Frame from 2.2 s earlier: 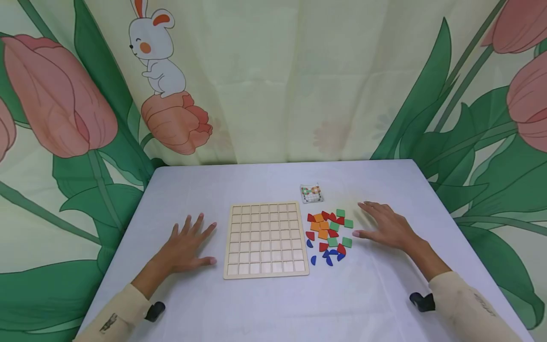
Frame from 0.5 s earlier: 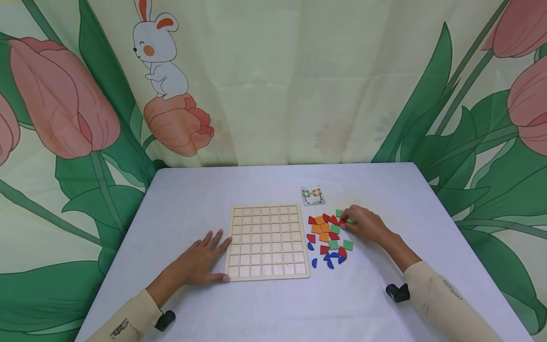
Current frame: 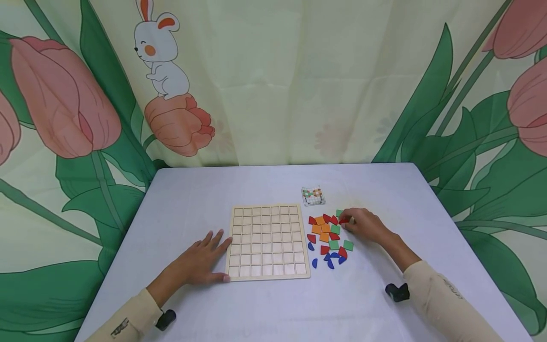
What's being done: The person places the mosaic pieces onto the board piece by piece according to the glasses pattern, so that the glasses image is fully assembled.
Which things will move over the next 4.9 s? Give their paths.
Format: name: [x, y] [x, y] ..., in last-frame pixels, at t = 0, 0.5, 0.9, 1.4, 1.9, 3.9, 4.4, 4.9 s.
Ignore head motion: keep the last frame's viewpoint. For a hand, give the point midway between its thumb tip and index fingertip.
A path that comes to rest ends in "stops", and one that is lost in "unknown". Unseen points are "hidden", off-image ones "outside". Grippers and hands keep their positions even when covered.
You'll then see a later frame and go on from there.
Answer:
red quarter-circle mosaic piece: [341, 222] [336, 220] [332, 215] [320, 218] [314, 217] [294, 216] stops
right hand: [343, 225] [338, 222] [332, 217] [320, 221] [313, 219] [295, 219] stops

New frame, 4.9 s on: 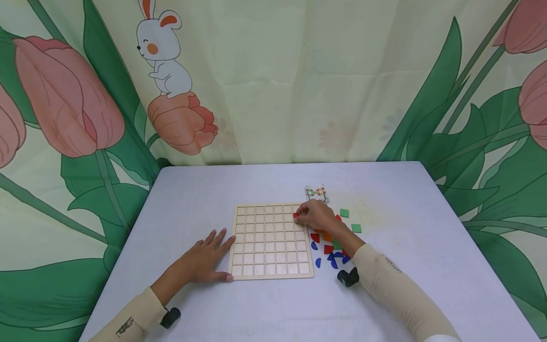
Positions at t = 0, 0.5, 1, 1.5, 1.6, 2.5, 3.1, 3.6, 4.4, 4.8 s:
orange square mosaic piece: [320, 229] [320, 229] [320, 229] [319, 228] [319, 228] [318, 228] [316, 223] [307, 219] [304, 216] [302, 216]
right hand: [298, 219] [299, 218] [309, 214] [320, 227] [320, 228] [319, 229] [317, 224] [309, 220] [306, 217] [304, 217]

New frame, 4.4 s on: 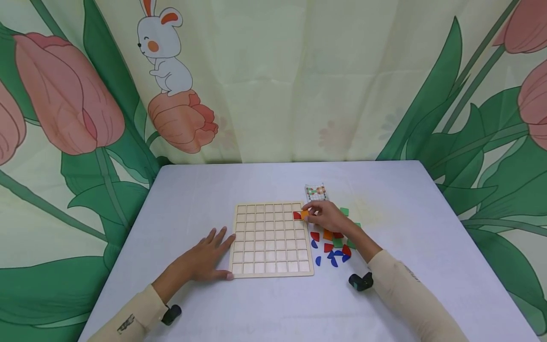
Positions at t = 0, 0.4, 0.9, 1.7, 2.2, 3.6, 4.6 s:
orange square mosaic piece: [304, 215] [302, 215] [301, 214] [296, 213] [291, 215] stops
right hand: [306, 215] [304, 215] [302, 215] [299, 214] [293, 216] [290, 217] [321, 211]

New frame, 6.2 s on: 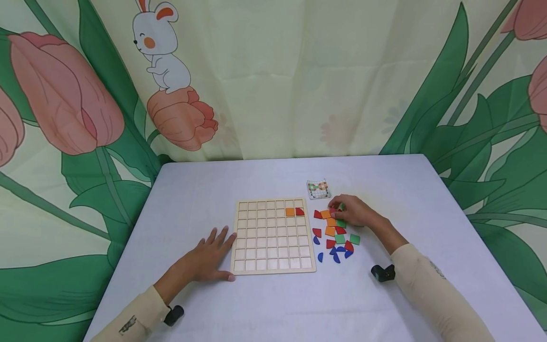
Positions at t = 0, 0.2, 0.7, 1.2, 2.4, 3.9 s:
red quarter-circle mosaic piece: [332, 211] [332, 209] [322, 207] [311, 209] [294, 210] [281, 212]
right hand: [333, 213] [331, 213] [321, 210] [310, 212] [296, 212] [284, 214]

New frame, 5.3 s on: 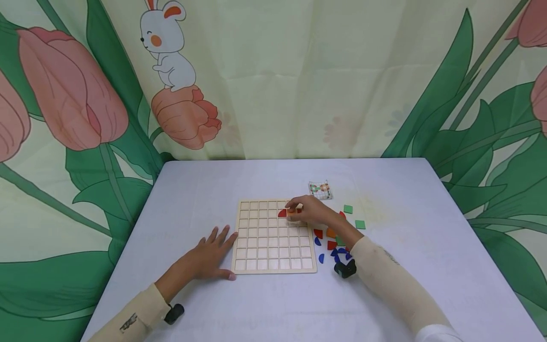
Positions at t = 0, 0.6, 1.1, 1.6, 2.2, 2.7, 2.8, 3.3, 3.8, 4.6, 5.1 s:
orange square mosaic piece: hidden [326, 216] [326, 216] [326, 216] [326, 215] [328, 217] [328, 216] [320, 216] [312, 216] [301, 219] [293, 223]
right hand: [289, 214] [321, 208] [337, 213] [328, 214] [328, 216] [330, 217] [330, 216] [322, 216] [314, 217] [304, 220] [295, 226]

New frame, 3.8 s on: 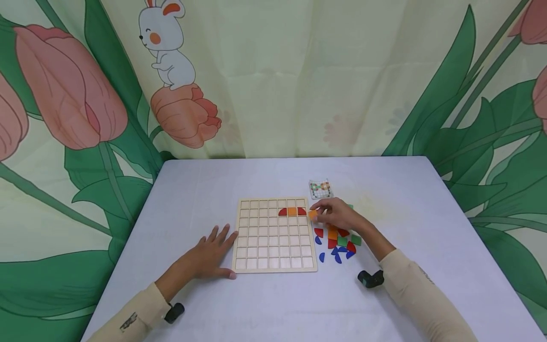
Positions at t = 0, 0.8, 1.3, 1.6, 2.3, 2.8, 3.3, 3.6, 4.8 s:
orange square mosaic piece: [312, 215] [302, 218] [293, 222] [290, 221] [284, 220] stops
right hand: [314, 216] [304, 219] [296, 224] [293, 223] [286, 222] [285, 223] [285, 222] [284, 222] [290, 221]

